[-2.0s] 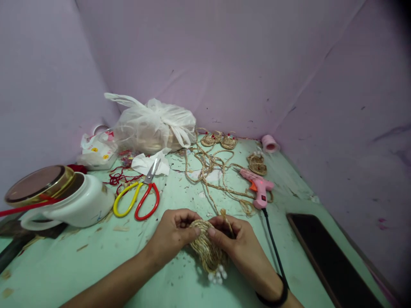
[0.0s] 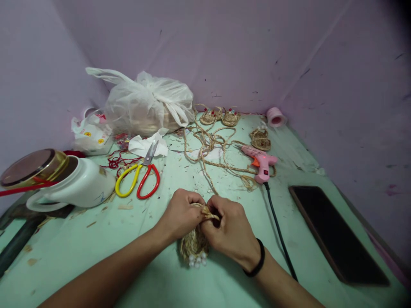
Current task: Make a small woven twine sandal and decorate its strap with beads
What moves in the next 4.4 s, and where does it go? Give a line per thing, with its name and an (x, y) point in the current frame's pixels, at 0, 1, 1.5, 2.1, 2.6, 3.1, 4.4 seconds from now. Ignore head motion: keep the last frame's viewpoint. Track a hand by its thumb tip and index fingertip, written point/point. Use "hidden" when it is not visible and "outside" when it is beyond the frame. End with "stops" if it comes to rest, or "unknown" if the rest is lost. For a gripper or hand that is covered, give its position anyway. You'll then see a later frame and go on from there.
left hand: (204, 212)/(209, 217) (203, 222)/(208, 224) (204, 218)/(207, 222) (202, 212)/(206, 215) (201, 210)/(204, 213) (200, 212)/(205, 215) (203, 214)/(204, 212)
right hand: (207, 218)/(209, 222) (212, 224)/(214, 225) (208, 223)/(211, 225) (207, 211)/(208, 212) (210, 213)/(211, 222) (207, 215)/(209, 218) (207, 211)/(209, 215)

